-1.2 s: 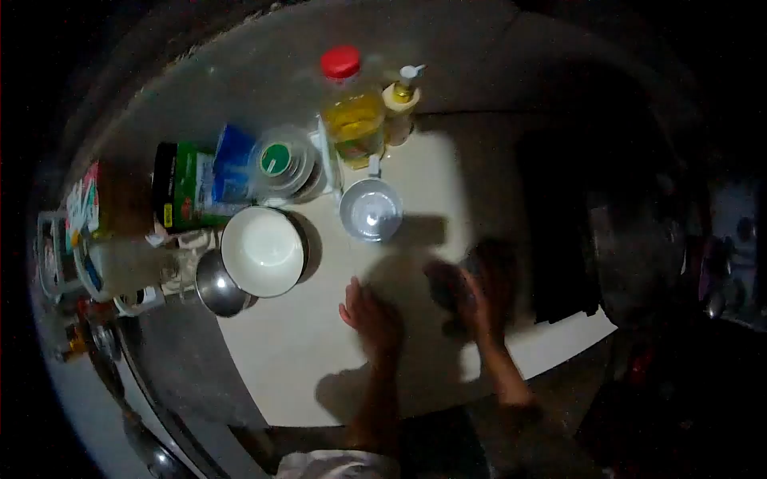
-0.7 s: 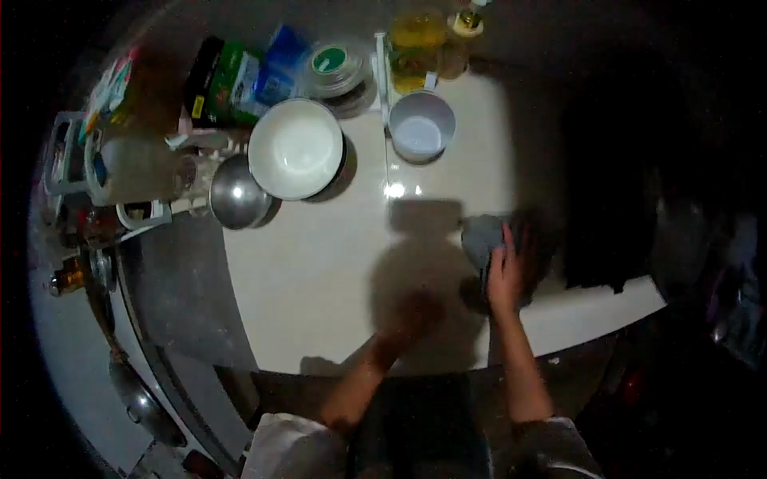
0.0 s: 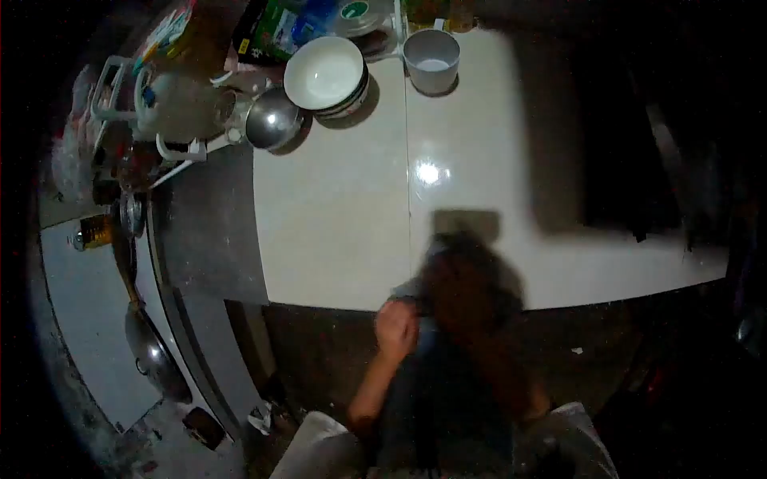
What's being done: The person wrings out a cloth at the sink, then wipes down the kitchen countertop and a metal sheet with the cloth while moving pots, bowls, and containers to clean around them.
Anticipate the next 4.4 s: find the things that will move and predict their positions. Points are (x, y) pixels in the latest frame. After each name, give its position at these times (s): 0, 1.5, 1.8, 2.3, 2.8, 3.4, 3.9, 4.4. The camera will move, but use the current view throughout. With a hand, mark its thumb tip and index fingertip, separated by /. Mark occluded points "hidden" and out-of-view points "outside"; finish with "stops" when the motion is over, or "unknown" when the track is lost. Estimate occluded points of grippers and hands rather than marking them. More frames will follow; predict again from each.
gray cleaning cloth: (453, 273) (511, 247) (508, 249) (620, 262) (678, 250) (666, 250) (657, 268) (658, 264)
left hand: (411, 314)/(415, 311) (500, 299)/(506, 274) (502, 285)/(487, 247) (612, 262)/(609, 235) (672, 264)/(674, 240) (654, 257)/(655, 236) (666, 241)/(664, 227) (691, 199)/(689, 194)
right hand: (435, 294)/(431, 273) (512, 284)/(524, 262) (486, 303)/(488, 279) (608, 275)/(609, 261) (667, 266)/(672, 255) (656, 265)/(656, 256) (650, 277)/(651, 273) (651, 276)/(653, 272)

